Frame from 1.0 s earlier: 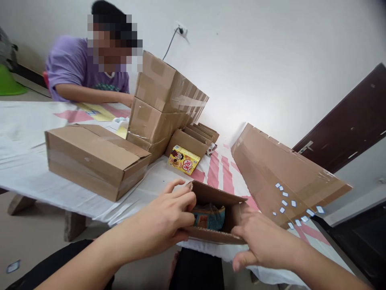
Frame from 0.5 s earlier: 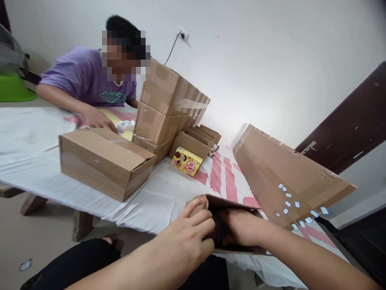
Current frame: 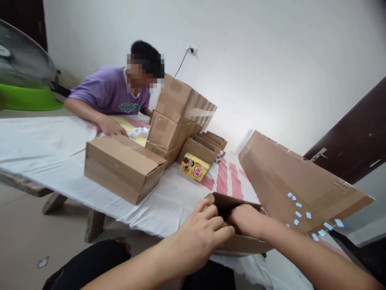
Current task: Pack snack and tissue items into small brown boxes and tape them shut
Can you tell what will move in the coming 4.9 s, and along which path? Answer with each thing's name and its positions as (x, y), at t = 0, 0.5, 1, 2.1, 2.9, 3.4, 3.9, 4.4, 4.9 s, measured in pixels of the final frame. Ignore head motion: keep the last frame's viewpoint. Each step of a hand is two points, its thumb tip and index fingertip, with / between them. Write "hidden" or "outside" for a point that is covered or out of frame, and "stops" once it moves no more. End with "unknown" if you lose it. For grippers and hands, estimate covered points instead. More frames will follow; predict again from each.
small brown cardboard box: (236, 226) (204, 184) (199, 160) stops
blue snack bag: (250, 187) (260, 173) (228, 195) (207, 174) (192, 194) (189, 189) (194, 185) (194, 182) (193, 180)
left hand: (224, 237)/(231, 234) (193, 184)/(201, 183) (203, 186)/(204, 174) (195, 172)/(191, 171) (192, 208)/(189, 201) (184, 196)/(181, 188) (190, 191)/(187, 185) (192, 199)/(192, 195) (194, 200)/(199, 185)
right hand: (231, 225)/(233, 230) (270, 175)/(271, 186) (239, 191)/(238, 199) (219, 178)/(218, 174) (196, 207)/(201, 194) (198, 205)/(203, 195) (202, 203)/(209, 193) (200, 205)/(203, 199) (199, 205)/(202, 199)

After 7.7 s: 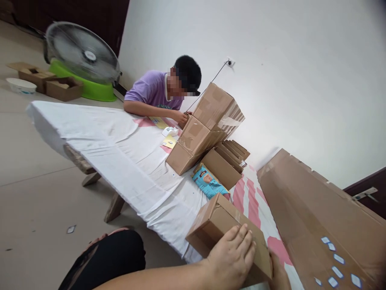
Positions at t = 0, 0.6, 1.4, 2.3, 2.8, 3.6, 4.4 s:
green utility knife: hidden (245, 217) (234, 212) (259, 236) (278, 280) outside outside
left hand: (253, 263)/(256, 243) (253, 262)/(254, 252) (252, 261)/(253, 253) (252, 258)/(255, 248) (241, 227)/(247, 224) (227, 207)/(232, 209) (227, 209)/(232, 210)

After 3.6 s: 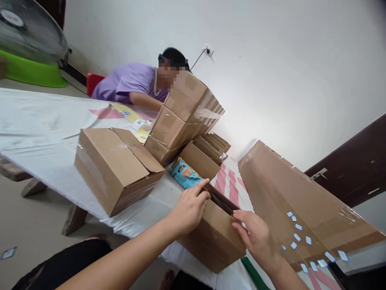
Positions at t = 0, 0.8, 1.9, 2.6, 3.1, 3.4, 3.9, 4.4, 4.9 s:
right hand: (239, 223)/(234, 216) (218, 210)/(224, 216) (235, 208)/(233, 206) (222, 206)/(217, 190) (223, 207)/(217, 192) (223, 207)/(216, 193) (222, 201)/(216, 191) (222, 200)/(216, 196) (225, 204)/(220, 202)

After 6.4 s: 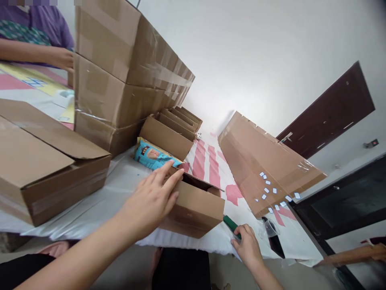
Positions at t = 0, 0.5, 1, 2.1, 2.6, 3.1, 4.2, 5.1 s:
small brown cardboard box: (190, 205) (194, 212) (187, 226) (208, 212) (219, 222) (213, 216) (161, 165) (156, 143)
green utility knife: (233, 226) (230, 243) stops
purple tissue pack: hidden (191, 210) (191, 210) hidden hidden hidden (224, 141) (172, 196)
left hand: (175, 190)/(182, 173) (165, 234)/(175, 235) unknown
right hand: (237, 239)/(235, 235) (242, 226)/(236, 223) outside/(193, 247) unknown

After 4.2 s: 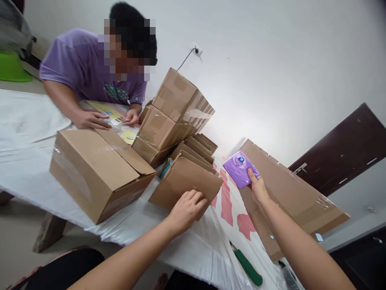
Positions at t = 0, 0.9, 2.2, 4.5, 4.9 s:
small brown cardboard box: (185, 184) (185, 162) stops
small brown cardboard box: (101, 172) (101, 172) (101, 172) (125, 186) (166, 213)
purple tissue pack: (241, 169) (195, 214) (186, 192) (176, 177) (176, 177)
left hand: (198, 208)/(207, 202) (170, 240)/(179, 213) (176, 193)/(179, 173) (210, 224)/(216, 214) (200, 207)/(207, 208)
right hand: (248, 168)/(245, 167) (206, 222)/(206, 204) (188, 222)/(193, 209) (139, 213)/(155, 180) (204, 243)/(204, 209)

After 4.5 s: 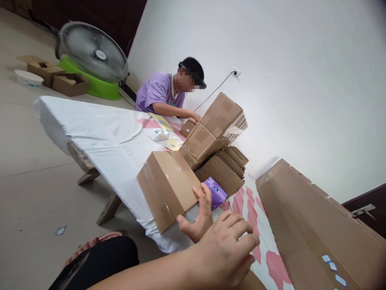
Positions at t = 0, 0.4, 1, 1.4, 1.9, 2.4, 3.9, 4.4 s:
green utility knife: hidden hidden outside outside outside (258, 233) (235, 224) (257, 247)
small brown cardboard box: (170, 188) (202, 226) (220, 245) stops
left hand: (251, 257)/(259, 247) (243, 234)/(250, 237) (219, 231)/(224, 217) (217, 219)/(225, 215) (217, 221)/(227, 213) (218, 221)/(227, 211) (217, 220)/(226, 201) (217, 220)/(225, 205)
right hand: (179, 218)/(195, 189) (236, 276)/(237, 233) outside/(257, 282) outside/(261, 285) (266, 278)/(262, 275) (250, 232)/(251, 219) (244, 234)/(229, 219) (262, 253)/(246, 236)

